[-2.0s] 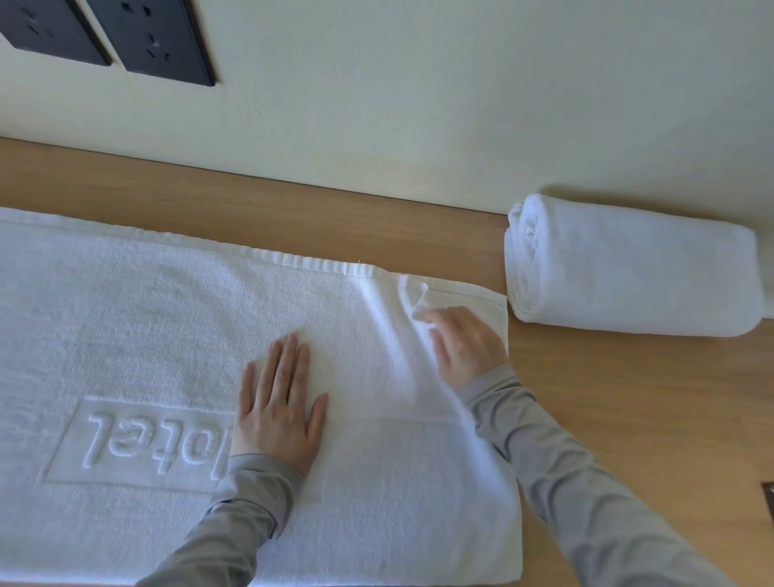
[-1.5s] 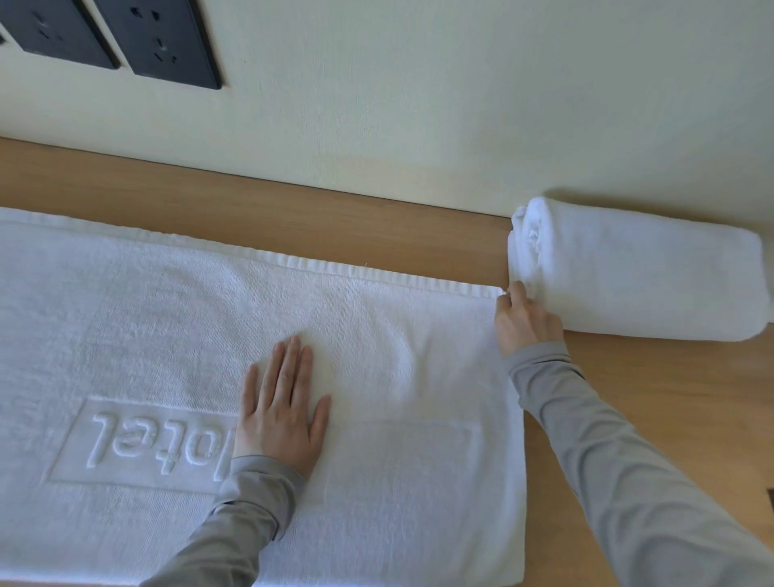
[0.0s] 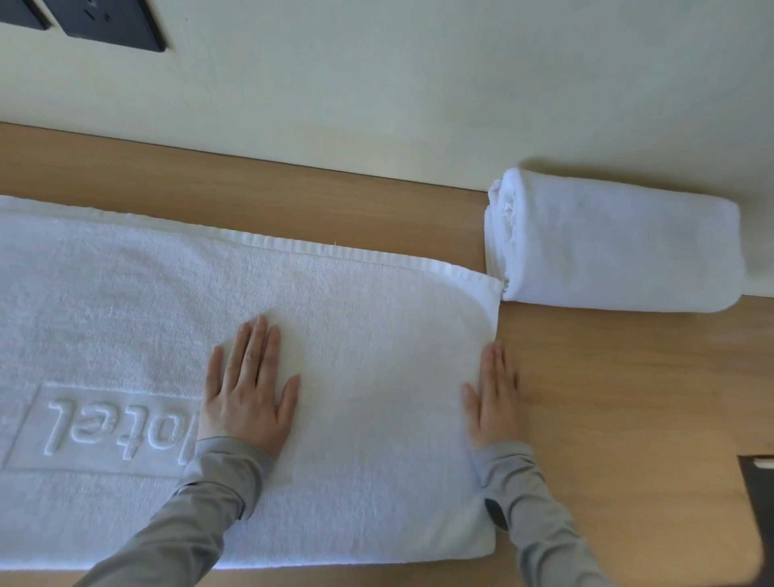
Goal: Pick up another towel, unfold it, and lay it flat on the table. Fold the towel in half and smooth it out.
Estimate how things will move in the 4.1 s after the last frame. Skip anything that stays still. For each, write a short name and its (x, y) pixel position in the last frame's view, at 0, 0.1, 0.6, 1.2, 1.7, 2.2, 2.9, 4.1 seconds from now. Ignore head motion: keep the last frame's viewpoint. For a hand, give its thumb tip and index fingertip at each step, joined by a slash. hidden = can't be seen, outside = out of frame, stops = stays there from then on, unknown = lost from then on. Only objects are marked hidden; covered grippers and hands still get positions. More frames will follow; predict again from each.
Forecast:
white towel with hotel logo: (200, 393) (200, 393) (200, 393) (200, 393) (200, 393) (185, 379) (217, 400) (46, 424)
left hand: (292, 373)/(270, 330) (292, 373)/(269, 329) (292, 373)/(268, 330) (290, 373)/(268, 330) (287, 371)/(267, 327) (345, 503)/(263, 551) (449, 523)/(471, 547) outside
right hand: (467, 382)/(487, 348) (468, 384)/(493, 352) (436, 497)/(447, 438) (442, 289)/(453, 259) (446, 282)/(452, 259) (454, 284)/(457, 267) (474, 259)/(468, 246) outside

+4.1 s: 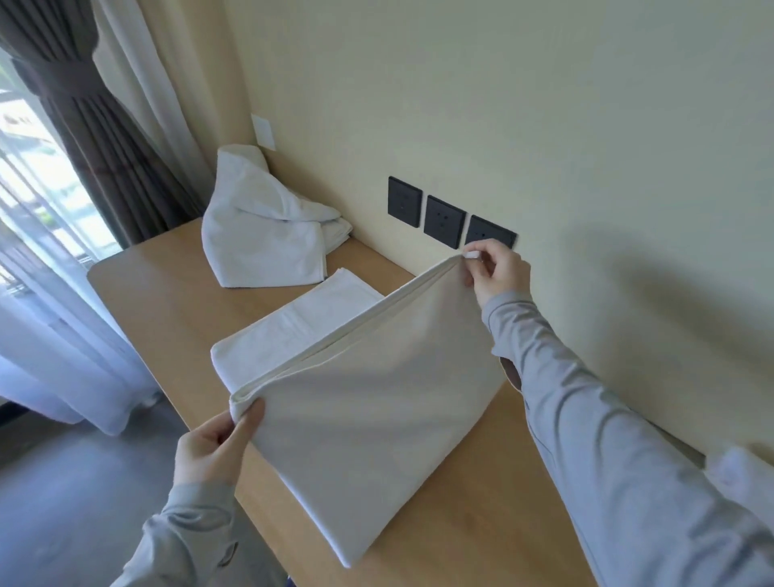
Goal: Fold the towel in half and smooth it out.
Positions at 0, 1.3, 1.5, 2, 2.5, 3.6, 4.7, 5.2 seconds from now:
white towel with hotel logo: (363, 405) (323, 359) (323, 357) (322, 353) (312, 355) (320, 361) stops
left hand: (262, 400)/(256, 424) (257, 313)/(249, 322) (255, 306)/(249, 329) (249, 314)/(243, 333) (237, 316)/(223, 337) (271, 333)/(264, 322) (336, 402)/(321, 388) (337, 404)/(322, 385)
right hand: (473, 254)/(463, 254) (319, 284)/(319, 281) (315, 295)/(317, 288) (310, 288)/(313, 283) (303, 287)/(315, 278) (288, 308)/(299, 286) (393, 353)/(397, 327) (377, 371)/(374, 346)

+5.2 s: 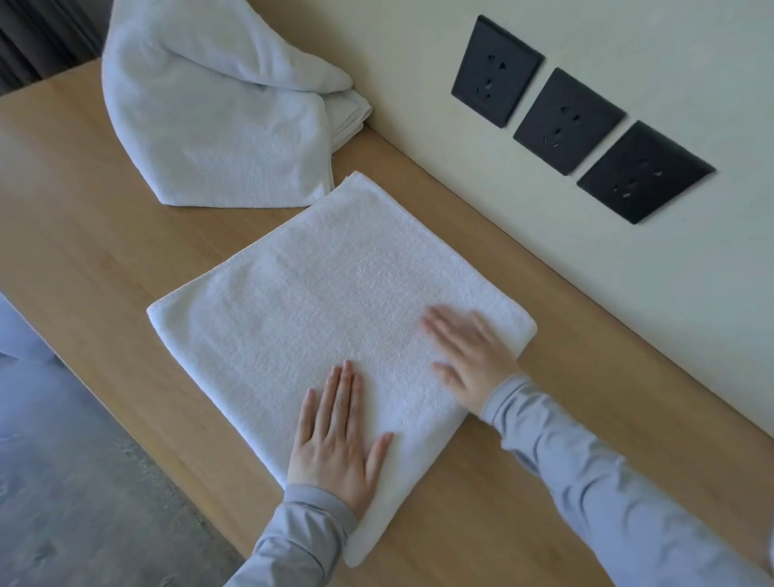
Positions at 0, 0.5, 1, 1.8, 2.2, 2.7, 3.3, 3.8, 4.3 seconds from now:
white towel with hotel logo: (341, 336) (343, 340) (355, 353) (431, 399) (431, 399) (431, 399) (431, 420) (454, 368) (439, 373)
left hand: (386, 421)/(351, 378) (236, 390)/(226, 399) (237, 337)/(233, 378) (440, 357)/(433, 307) (398, 350)/(404, 311) (289, 462)/(337, 381) (255, 419)/(302, 384) (413, 191)/(373, 231) (398, 238)/(374, 259)
right hand: (434, 362)/(423, 319) (431, 240)/(447, 243) (437, 261)/(463, 263) (468, 383)/(499, 358) (499, 440)/(527, 410) outside/(496, 515) outside/(517, 574) (614, 382)/(617, 404) (597, 377)/(588, 409)

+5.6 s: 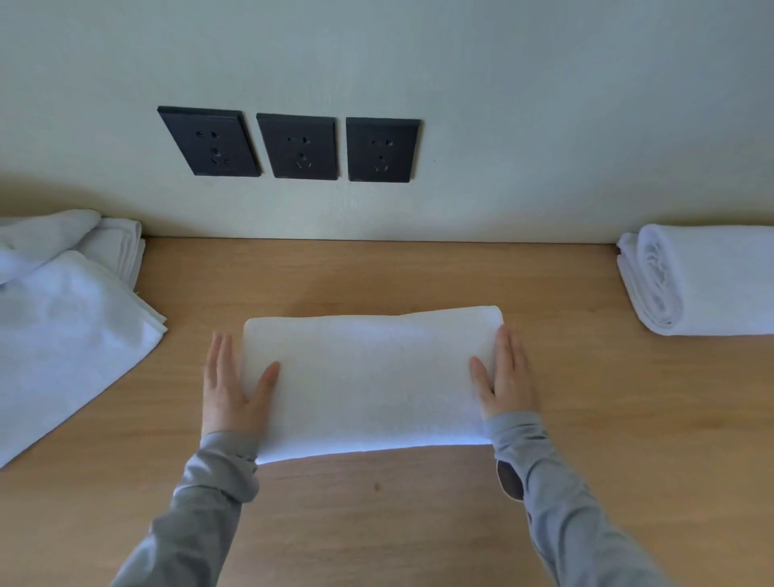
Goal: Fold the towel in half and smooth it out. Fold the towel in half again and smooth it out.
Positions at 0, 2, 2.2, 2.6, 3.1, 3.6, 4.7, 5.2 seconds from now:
white towel with hotel logo: (375, 381) hidden hidden outside (739, 268) (735, 269) (736, 258) (736, 258)

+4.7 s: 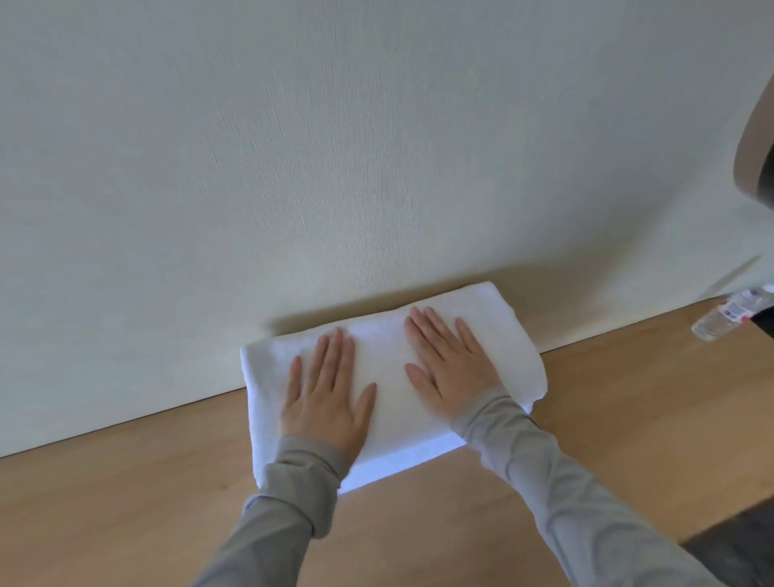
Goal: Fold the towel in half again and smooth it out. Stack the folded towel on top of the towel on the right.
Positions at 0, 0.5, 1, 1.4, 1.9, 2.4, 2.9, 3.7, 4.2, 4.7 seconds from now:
left hand: (367, 388)/(348, 333) (353, 377)/(338, 330) outside unknown
right hand: (411, 362)/(410, 317) (441, 341)/(441, 303) (165, 310)/(157, 238) unknown

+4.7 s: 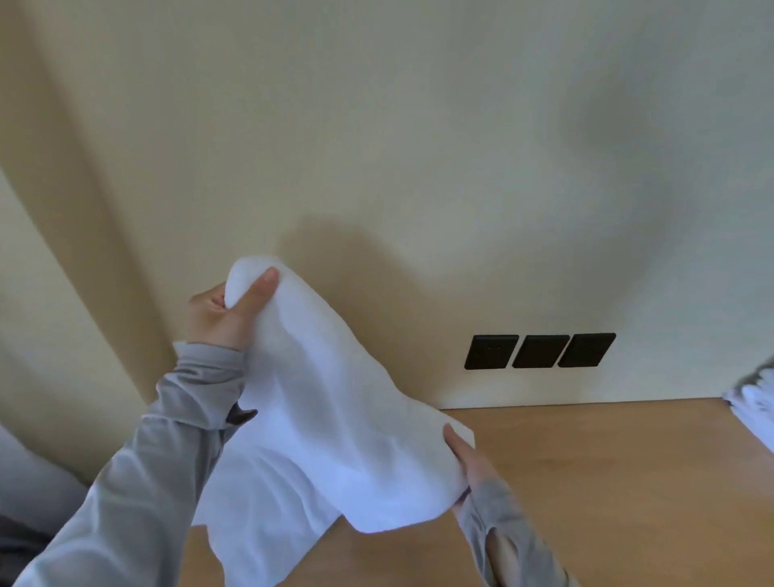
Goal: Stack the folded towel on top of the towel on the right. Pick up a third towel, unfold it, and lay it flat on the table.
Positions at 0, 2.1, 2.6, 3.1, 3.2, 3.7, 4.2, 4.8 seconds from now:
crumpled white towel: (333, 424) hidden hidden (651, 519) (649, 522) (668, 518) (677, 511) (693, 511)
left hand: (274, 268)/(256, 281) (602, 490)/(552, 473) unknown

